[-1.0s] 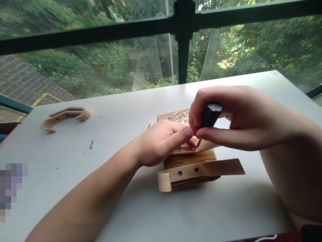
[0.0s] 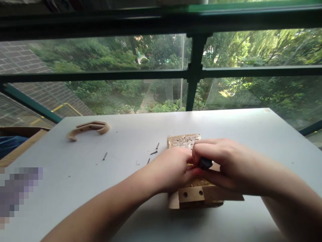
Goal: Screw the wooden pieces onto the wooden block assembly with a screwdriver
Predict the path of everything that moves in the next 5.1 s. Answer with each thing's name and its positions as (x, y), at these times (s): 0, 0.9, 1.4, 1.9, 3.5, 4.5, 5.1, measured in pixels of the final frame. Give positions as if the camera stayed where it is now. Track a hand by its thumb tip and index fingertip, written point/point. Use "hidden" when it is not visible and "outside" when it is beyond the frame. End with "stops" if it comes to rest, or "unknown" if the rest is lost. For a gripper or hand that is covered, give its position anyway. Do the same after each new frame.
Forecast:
black-handled screwdriver: (205, 163) (206, 162) (206, 161) hidden (198, 171) (190, 158) (186, 151)
left hand: (202, 171)/(200, 175) (200, 171)/(200, 169) (199, 170)/(201, 173) (200, 169)/(197, 172) (196, 174)/(200, 169) (195, 169)/(195, 168) (200, 168)/(202, 165)
right hand: (195, 170)/(204, 169) (208, 169)/(195, 174) (199, 166)/(209, 166) (209, 174)/(204, 174) (205, 183)/(199, 178) (196, 169)/(194, 170) (190, 164)/(191, 165)

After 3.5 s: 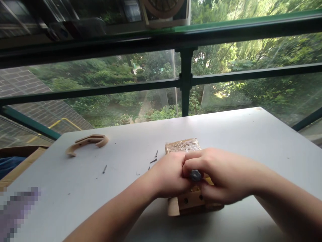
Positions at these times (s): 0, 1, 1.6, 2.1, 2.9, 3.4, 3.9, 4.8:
black-handled screwdriver: (196, 175) (188, 163) (183, 156) (184, 156) (183, 155) (184, 147) (184, 147) (185, 150)
left hand: (195, 178)/(199, 173) (194, 174)/(194, 173) (198, 172)/(201, 169) (199, 171)/(203, 170) (197, 172)/(201, 169) (204, 172)/(193, 171) stops
right hand: (203, 187)/(198, 183) (194, 174)/(193, 175) (188, 170)/(189, 170) (188, 168)/(187, 170) (186, 168)/(190, 169) (186, 162)/(187, 162) (188, 162)/(188, 163) (190, 166)/(191, 166)

